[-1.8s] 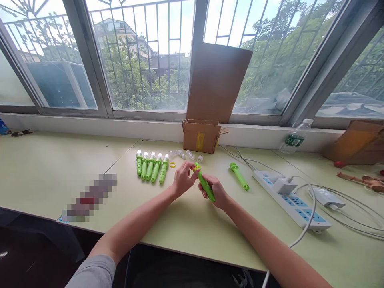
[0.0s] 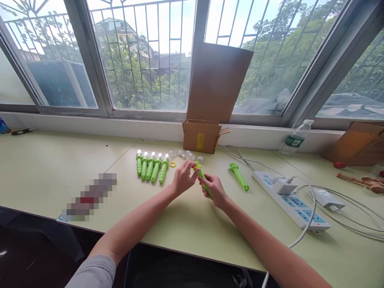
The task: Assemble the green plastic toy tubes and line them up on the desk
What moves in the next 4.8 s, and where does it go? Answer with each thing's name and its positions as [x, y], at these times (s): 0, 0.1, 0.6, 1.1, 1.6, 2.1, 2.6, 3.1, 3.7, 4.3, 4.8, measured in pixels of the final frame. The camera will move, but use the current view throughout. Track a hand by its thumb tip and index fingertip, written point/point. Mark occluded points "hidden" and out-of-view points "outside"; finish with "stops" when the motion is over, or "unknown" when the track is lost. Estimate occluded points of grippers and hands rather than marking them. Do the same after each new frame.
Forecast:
right hand: [199, 177]/[201, 182] [200, 176]/[199, 178] [201, 175]/[200, 179] [202, 174]/[201, 181] [200, 175]/[197, 179] [203, 174]/[201, 179] [203, 176]/[203, 182] [203, 175]/[205, 186] [200, 177]/[200, 178] [203, 175]/[201, 181] [208, 173]/[202, 175]

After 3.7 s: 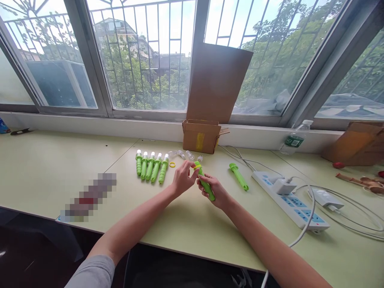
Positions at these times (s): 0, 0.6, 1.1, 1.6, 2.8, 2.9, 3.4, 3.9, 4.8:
green plastic toy tube: [205, 182] [205, 183] [208, 178] [210, 178] [208, 156] [205, 156] [206, 157] [204, 162] [209, 168]
yellow plastic ring: [197, 167] [197, 169] [202, 164] [204, 163] [204, 147] [201, 147] [207, 146] [204, 152] [210, 156]
small translucent white insert: [200, 158] [200, 158] hidden hidden [200, 159] [200, 158] [199, 171] [198, 173] [184, 164]
left hand: [198, 170]/[195, 169] [199, 172]/[196, 170] [200, 173]/[194, 169] [196, 173]/[194, 168] [195, 180]/[194, 173] [195, 180]/[194, 173] [195, 181]/[193, 173] [197, 182]/[197, 176] [189, 168]/[189, 168]
right hand: [200, 177]/[200, 179] [203, 176]/[201, 181] [208, 173]/[202, 175] [210, 171]/[202, 173] [201, 158]/[203, 161] [200, 158]/[202, 161] [202, 156]/[202, 160] [197, 160]/[198, 165] [204, 166]/[204, 169]

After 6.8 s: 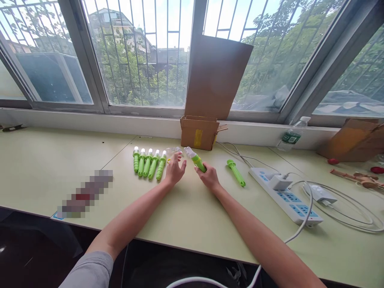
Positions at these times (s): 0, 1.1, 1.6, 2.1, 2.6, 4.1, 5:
green plastic toy tube: [201, 166] [203, 167] [202, 166] [202, 167] [201, 167] [194, 165] [193, 166]
yellow plastic ring: [195, 158] [199, 159] [198, 158] [198, 160] [195, 160] [187, 157] [186, 158]
clear plastic cap: [169, 150] hidden [179, 149] [182, 147] [183, 142] [182, 153] [181, 154]
left hand: [186, 162]/[183, 155] [174, 153]/[173, 149] [178, 150]/[178, 146] [180, 143]/[178, 145] [188, 145]/[185, 144] [187, 148]/[180, 152] [188, 150]/[180, 151]
right hand: [196, 168]/[201, 171] [198, 168]/[204, 173] [198, 169]/[203, 174] [198, 169]/[204, 173] [198, 169]/[202, 174] [194, 169]/[193, 165] [194, 170]/[193, 169]

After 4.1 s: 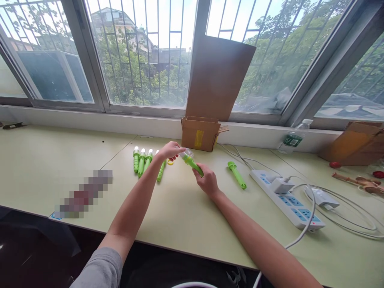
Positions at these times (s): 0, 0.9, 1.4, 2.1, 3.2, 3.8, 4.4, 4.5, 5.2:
clear plastic cap: [182, 154] [182, 155] [182, 155] [183, 156] [185, 155] [186, 152] [190, 156] stops
left hand: [188, 150]/[180, 153] [189, 151]/[181, 152] [190, 152]/[182, 153] [190, 152]/[182, 153] [192, 151]/[185, 152] [197, 141]/[188, 149] [197, 142]/[192, 152] stops
right hand: [194, 171]/[194, 166] [194, 172]/[193, 171] [195, 171]/[194, 169] [194, 172]/[194, 171] [194, 170]/[191, 176] [185, 173]/[192, 180] stops

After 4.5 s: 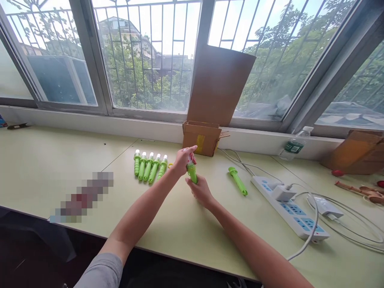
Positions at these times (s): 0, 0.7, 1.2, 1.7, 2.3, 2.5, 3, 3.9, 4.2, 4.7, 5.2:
green plastic toy tube: [193, 176] [194, 177] [194, 177] [194, 177] [194, 179] [194, 177] [193, 179] [192, 178] [193, 180] [201, 173] [196, 175]
left hand: [197, 147]/[191, 156] [197, 146]/[192, 155] [195, 145]/[191, 155] [196, 148]/[189, 156] [195, 151]/[190, 157] [196, 149]/[191, 156] [196, 152]/[192, 156] [196, 152]/[191, 160] [196, 146]/[194, 156] [195, 174]/[195, 175] [191, 182]/[189, 178]
right hand: [187, 179]/[193, 184] [187, 179]/[193, 185] [186, 183]/[194, 186] [186, 186]/[194, 186] [186, 184]/[194, 187] [186, 185]/[195, 187] [186, 183]/[192, 185] [184, 186]/[193, 188] [185, 180]/[187, 183] [198, 178]/[197, 176] [195, 180]/[195, 172]

